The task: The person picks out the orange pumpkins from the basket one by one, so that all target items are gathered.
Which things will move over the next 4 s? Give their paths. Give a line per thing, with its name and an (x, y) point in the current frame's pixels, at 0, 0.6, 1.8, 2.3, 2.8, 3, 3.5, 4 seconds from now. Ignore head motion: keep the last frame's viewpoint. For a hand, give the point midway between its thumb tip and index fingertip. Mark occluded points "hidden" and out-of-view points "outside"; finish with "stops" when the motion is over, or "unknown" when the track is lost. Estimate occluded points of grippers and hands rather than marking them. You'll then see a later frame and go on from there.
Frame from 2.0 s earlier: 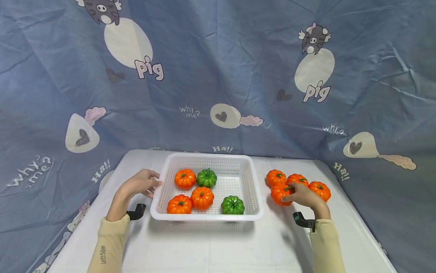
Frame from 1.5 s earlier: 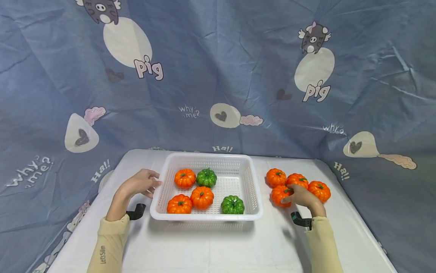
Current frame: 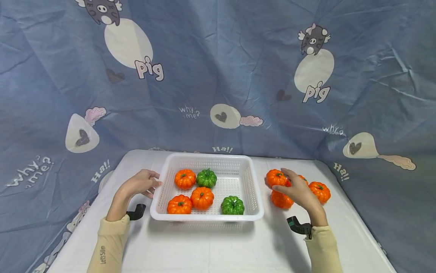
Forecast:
orange pumpkin: (202, 199) (202, 199) (202, 199) (202, 198) (203, 201) (203, 202) (207, 194) (221, 185)
right hand: (272, 178) (245, 183) (200, 190) (197, 194) (199, 199) (199, 200) (203, 192) (217, 183)

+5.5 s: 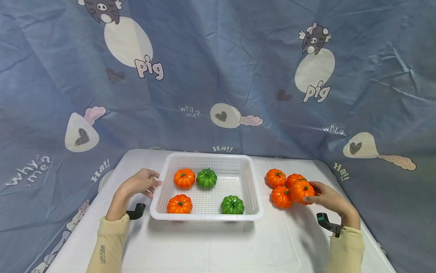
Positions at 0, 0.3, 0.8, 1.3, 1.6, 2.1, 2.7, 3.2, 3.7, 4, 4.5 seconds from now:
orange pumpkin: (302, 192) (307, 196) (305, 201) stops
right hand: (299, 191) (303, 195) (303, 198) (301, 200) (301, 198) (300, 191) (285, 178) (262, 181) (246, 186) (236, 189) (213, 184)

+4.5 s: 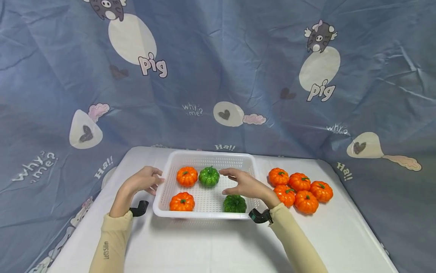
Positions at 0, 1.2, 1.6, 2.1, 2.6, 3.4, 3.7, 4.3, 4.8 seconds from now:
orange pumpkin: (182, 203) (182, 203) (181, 203) (182, 203) (187, 192) (219, 184) (242, 188) (282, 196) (321, 205)
right hand: (216, 182) (181, 200) (181, 202) (181, 202) (185, 190) (218, 184) (241, 187) (282, 197) (321, 205)

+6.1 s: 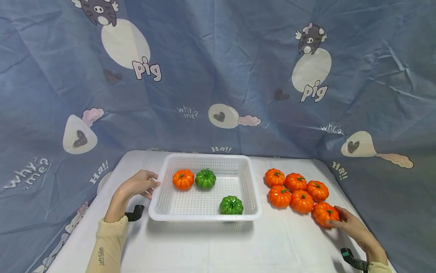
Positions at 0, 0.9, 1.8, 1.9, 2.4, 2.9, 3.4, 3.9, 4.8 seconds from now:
right hand: (326, 212) (297, 194) (238, 180) (232, 178) (203, 176) (185, 177) (179, 178) stops

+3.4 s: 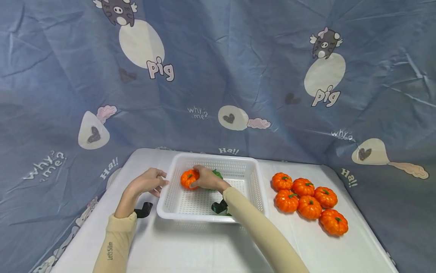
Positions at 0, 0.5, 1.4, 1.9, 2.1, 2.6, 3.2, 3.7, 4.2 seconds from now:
orange pumpkin: (190, 180) (190, 181) (191, 180) (195, 179) (198, 180) (225, 184) (271, 196) (298, 215) (299, 221)
right hand: (186, 177) (187, 179) (188, 177) (192, 177) (196, 179) (222, 182) (268, 194) (296, 212) (297, 219)

